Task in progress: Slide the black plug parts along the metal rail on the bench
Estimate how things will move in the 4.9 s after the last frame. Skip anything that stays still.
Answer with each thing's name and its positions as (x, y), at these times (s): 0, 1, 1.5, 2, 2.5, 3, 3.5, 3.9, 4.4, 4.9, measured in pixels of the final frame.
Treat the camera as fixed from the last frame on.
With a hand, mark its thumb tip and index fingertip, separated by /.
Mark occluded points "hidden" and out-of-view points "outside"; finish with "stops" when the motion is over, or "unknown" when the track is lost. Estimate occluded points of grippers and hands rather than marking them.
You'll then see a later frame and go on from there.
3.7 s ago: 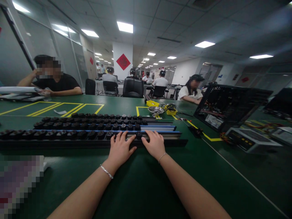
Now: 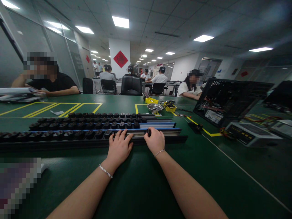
black plug part: (149, 132) (152, 132) (153, 132) (154, 132) (155, 133) (156, 133) (157, 132) (158, 132) (159, 132) (160, 132)
right hand: (148, 133)/(147, 130) (150, 134)/(151, 131) (151, 133)/(152, 131) (153, 133)/(153, 132) (153, 134)/(154, 130) (155, 133)/(155, 130) (155, 133)/(156, 131) (156, 133)/(157, 131) (157, 133)/(157, 131) (159, 133)/(159, 131)

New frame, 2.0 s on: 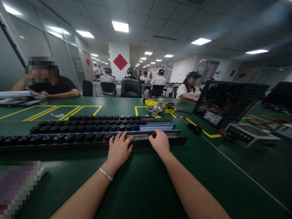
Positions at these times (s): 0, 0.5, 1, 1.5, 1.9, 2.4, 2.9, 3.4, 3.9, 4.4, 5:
black plug part: (154, 134) (155, 135) (156, 135) (156, 134) (158, 134) (158, 134) (160, 134) (161, 134) (161, 134) (163, 134) (164, 134)
right hand: (153, 135)/(153, 135) (153, 136)/(153, 132) (154, 135)/(155, 132) (155, 135)/(155, 133) (156, 135)/(156, 133) (157, 135)/(157, 133) (159, 135)/(159, 133) (160, 135)/(159, 134) (160, 135)/(160, 134) (161, 135)/(162, 131) (162, 135)/(163, 132)

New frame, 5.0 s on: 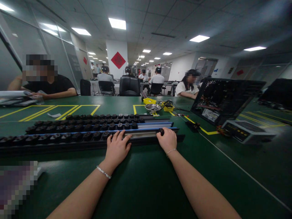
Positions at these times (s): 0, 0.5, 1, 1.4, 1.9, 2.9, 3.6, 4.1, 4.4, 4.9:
black plug part: (162, 131) (163, 131) (164, 132) (165, 132) (167, 131) (170, 131) (172, 131) (173, 130) stops
right hand: (160, 132)/(161, 129) (161, 132)/(161, 130) (162, 133)/(162, 129) (163, 133)/(163, 128) (166, 133)/(166, 129) (168, 132)/(169, 129) (170, 132)/(171, 129) (171, 132)/(171, 129) (171, 132)/(172, 130) (173, 132)/(173, 132)

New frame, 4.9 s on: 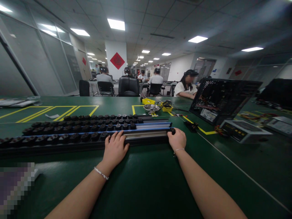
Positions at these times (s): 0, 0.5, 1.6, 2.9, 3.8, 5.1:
black plug part: (173, 131) (175, 131) (180, 130) (200, 132) hidden (202, 132)
left hand: (127, 143)/(126, 138) (127, 143)/(126, 138) (127, 143)/(127, 138) (127, 143)/(126, 138) (127, 143)/(126, 136) (110, 136)/(107, 133)
right hand: (171, 133)/(171, 133) (173, 133)/(173, 131) (178, 131)/(179, 129) (196, 132)/(198, 131) (202, 128)/(206, 124) (156, 133)/(154, 129)

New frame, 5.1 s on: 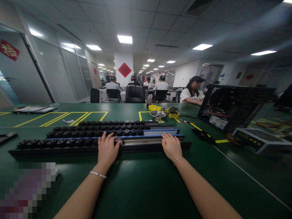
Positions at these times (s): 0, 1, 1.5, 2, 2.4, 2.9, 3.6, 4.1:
black plug part: (118, 141) (123, 140) (124, 140) (126, 141) (127, 141) (128, 140) stops
left hand: (120, 141)/(116, 138) (124, 142)/(120, 138) (126, 144)/(122, 137) (127, 144)/(123, 138) (128, 145)/(124, 138) (128, 145)/(125, 139) (128, 145)/(127, 141) (129, 145)/(128, 141)

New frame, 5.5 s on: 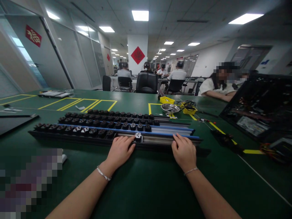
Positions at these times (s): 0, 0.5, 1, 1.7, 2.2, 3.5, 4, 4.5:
black plug part: (138, 137) (141, 138) (142, 138) (145, 138) (146, 138) (148, 138) stops
right hand: (175, 141)/(173, 136) (177, 142)/(175, 136) (147, 139)/(151, 132) (143, 139)/(144, 133) (146, 139)/(147, 133) (148, 139)/(149, 133) stops

